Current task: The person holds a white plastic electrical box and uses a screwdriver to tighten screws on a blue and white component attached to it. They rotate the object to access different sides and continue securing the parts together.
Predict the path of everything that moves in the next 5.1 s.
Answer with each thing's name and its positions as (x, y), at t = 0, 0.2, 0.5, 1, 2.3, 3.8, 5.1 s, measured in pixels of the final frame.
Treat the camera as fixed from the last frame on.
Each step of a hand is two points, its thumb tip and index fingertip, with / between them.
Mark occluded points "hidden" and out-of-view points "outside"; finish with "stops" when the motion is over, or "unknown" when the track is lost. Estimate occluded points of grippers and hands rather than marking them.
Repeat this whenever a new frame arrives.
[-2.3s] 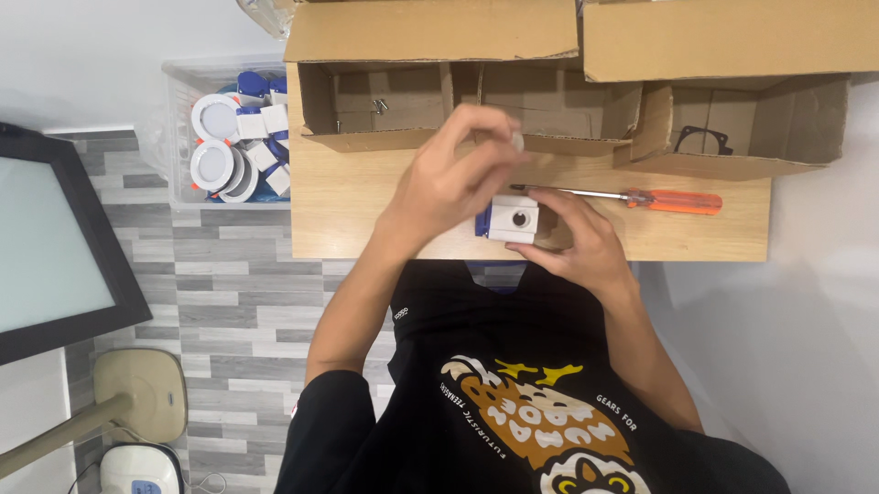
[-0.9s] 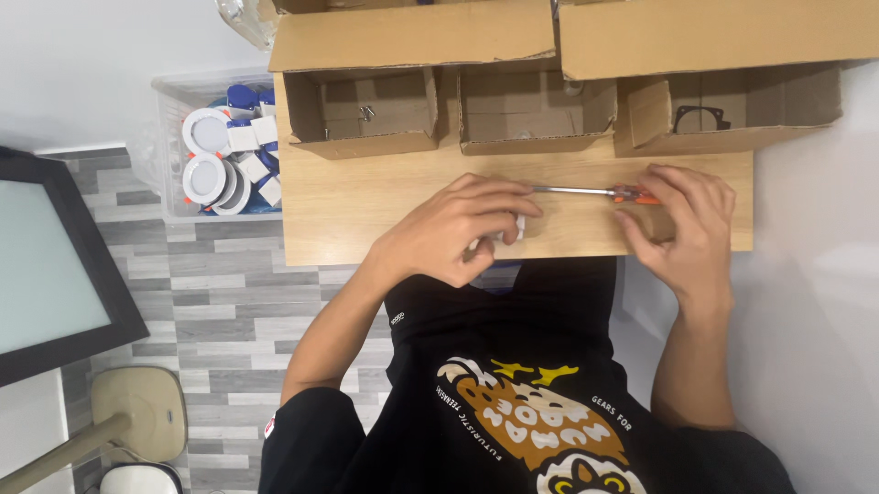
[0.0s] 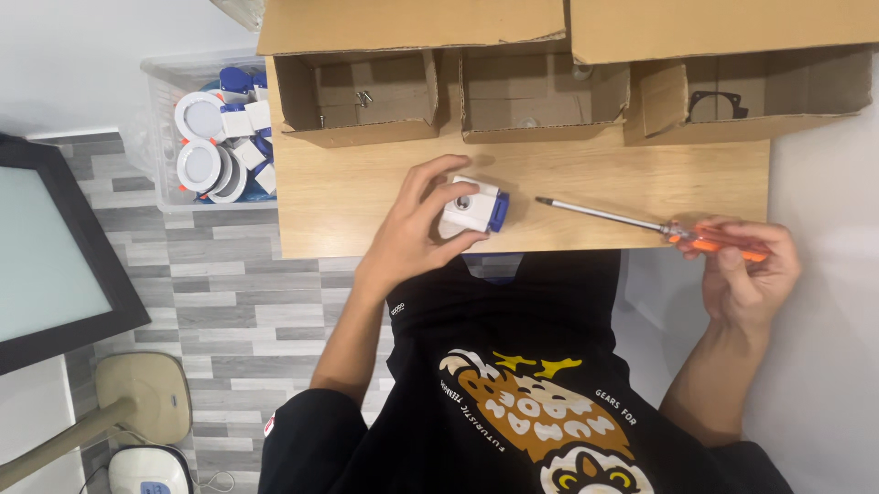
orange-handled screwdriver: (654, 228) (634, 241) (632, 235) stops
right hand: (723, 250)/(730, 232) (710, 254)/(712, 237) (706, 248)/(708, 233) (703, 241)/(702, 229) (675, 251)/(692, 233) (680, 248)/(691, 231) (690, 252)/(695, 231)

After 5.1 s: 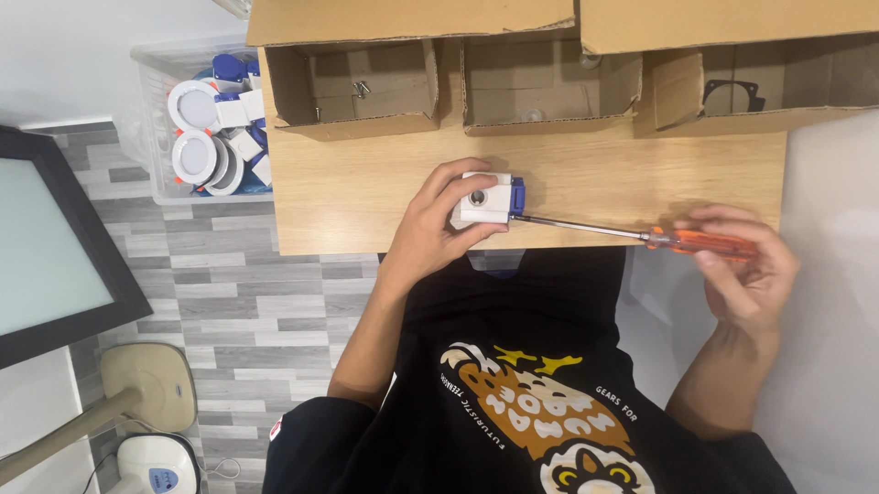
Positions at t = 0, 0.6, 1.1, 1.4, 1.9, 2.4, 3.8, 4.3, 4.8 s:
orange-handled screwdriver: (636, 235) (636, 236) (634, 236) (632, 237) (635, 234) (643, 235) (656, 231) (665, 224) (675, 224)
left hand: (507, 229)/(495, 183) (508, 228)/(496, 182) (507, 219)/(494, 176) (506, 219)/(496, 176) (507, 219)/(496, 178) (509, 218)/(495, 176) (506, 194)/(503, 188) (411, 110)/(389, 125) (529, 229)/(506, 177)
right hand: (700, 251)/(706, 230) (688, 262)/(710, 246) (684, 247)/(699, 237) (693, 246)/(696, 222) (696, 260)/(720, 239) (698, 251)/(721, 234) (713, 255)/(727, 246) (713, 260)/(742, 243) (762, 237)/(766, 224)

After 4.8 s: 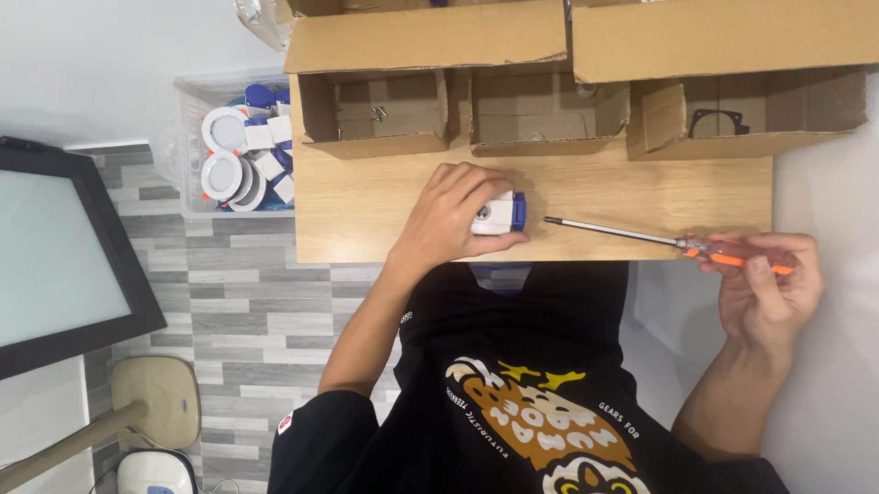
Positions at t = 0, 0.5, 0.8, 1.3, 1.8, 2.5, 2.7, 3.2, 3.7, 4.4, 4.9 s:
orange-handled screwdriver: (670, 242) (654, 242) (647, 244) (642, 244) stops
left hand: (529, 240)/(508, 192) (535, 247)/(519, 210) (533, 240)/(526, 204) stops
right hand: (753, 253)/(756, 242) (745, 253)/(737, 244) (735, 251)/(725, 245) (722, 247)/(704, 241) (681, 269)/(696, 247) (688, 262)/(709, 240) (716, 230)/(690, 234) (691, 258)/(712, 232) (691, 251)/(698, 244) (687, 254)/(699, 245) (689, 247)/(696, 231)

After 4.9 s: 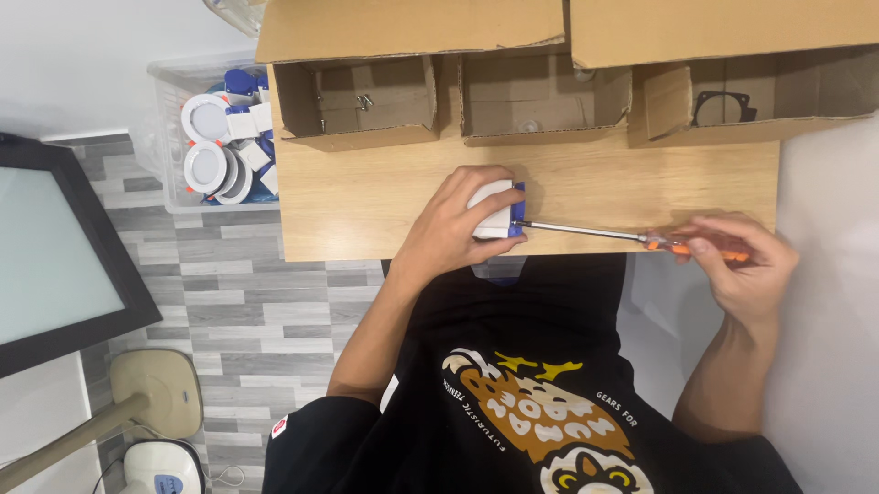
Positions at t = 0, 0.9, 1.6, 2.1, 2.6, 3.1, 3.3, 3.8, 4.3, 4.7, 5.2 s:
orange-handled screwdriver: (636, 237) (639, 238) (638, 236) (638, 240) (642, 241) (643, 240) (647, 244) (665, 231) (665, 229) (673, 240) (657, 238)
left hand: (528, 234)/(520, 196) (515, 226)/(519, 198) (509, 226)/(518, 196) (510, 226)/(517, 197) (512, 224)/(517, 197) (528, 223)/(519, 216) (536, 232)/(524, 223) (452, 163)/(448, 159) (480, 184)/(465, 165) (531, 234)/(516, 181) (529, 223)/(515, 206)
right hand: (690, 237)/(697, 221) (685, 254)/(703, 240) (686, 250)/(700, 239) (713, 240)/(691, 229) (696, 258)/(701, 252) (702, 261)/(709, 257) (708, 262)/(717, 260) (725, 257)/(739, 253) (721, 261)/(746, 248) (765, 245)/(773, 238) (747, 245)/(754, 234)

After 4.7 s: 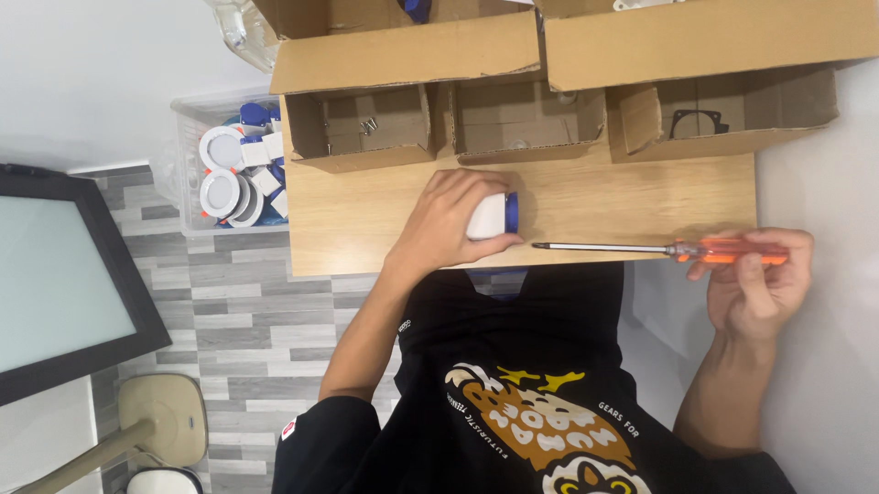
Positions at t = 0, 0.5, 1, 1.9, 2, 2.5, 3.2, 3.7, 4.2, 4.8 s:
orange-handled screwdriver: (661, 248) (645, 246) (634, 241) (624, 241) stops
left hand: (522, 242)/(507, 193) (519, 232)/(505, 216) (521, 233)/(509, 215) (522, 232)/(520, 215) stops
right hand: (746, 250)/(754, 243) (729, 250)/(734, 240) (711, 247)/(720, 235) (680, 249)/(686, 237) (678, 252)/(687, 236) (681, 241)/(665, 235) (686, 238)/(668, 242) (674, 260)/(697, 239) (681, 250)/(687, 237) (683, 234)/(677, 235)

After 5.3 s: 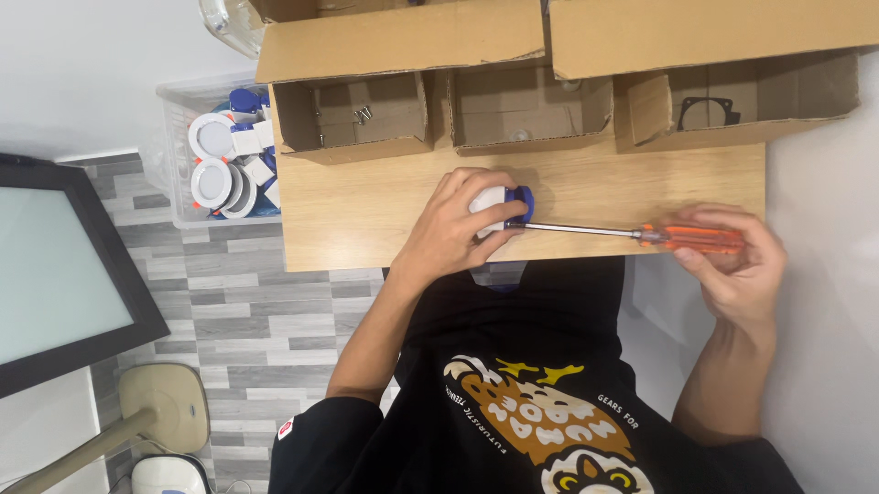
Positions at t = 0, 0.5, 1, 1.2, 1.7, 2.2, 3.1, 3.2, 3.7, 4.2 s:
orange-handled screwdriver: (629, 233) (630, 236) (629, 242) (632, 238) (630, 239) (627, 237) (644, 232) (645, 231) (646, 233) (644, 224)
small metal screw: hidden hidden hidden (509, 226) (509, 225) (509, 224) (514, 216) (514, 215) (418, 142) hidden
left hand: (523, 226)/(523, 210) (524, 226)/(523, 209) (523, 227)/(524, 210) (523, 228)/(523, 211) (506, 225)/(521, 213) (506, 223)/(520, 213) (517, 215)/(510, 209) (517, 213)/(514, 208) (417, 151)/(406, 148) (428, 161)/(409, 163)
right hand: (683, 245)/(697, 222) (679, 249)/(695, 236) (683, 246)/(689, 234) (677, 255)/(701, 237) (684, 240)/(687, 231) (702, 223)/(681, 231) (700, 252)/(720, 255) (701, 252)/(722, 256) (707, 254)/(726, 255) (696, 255)/(722, 249)

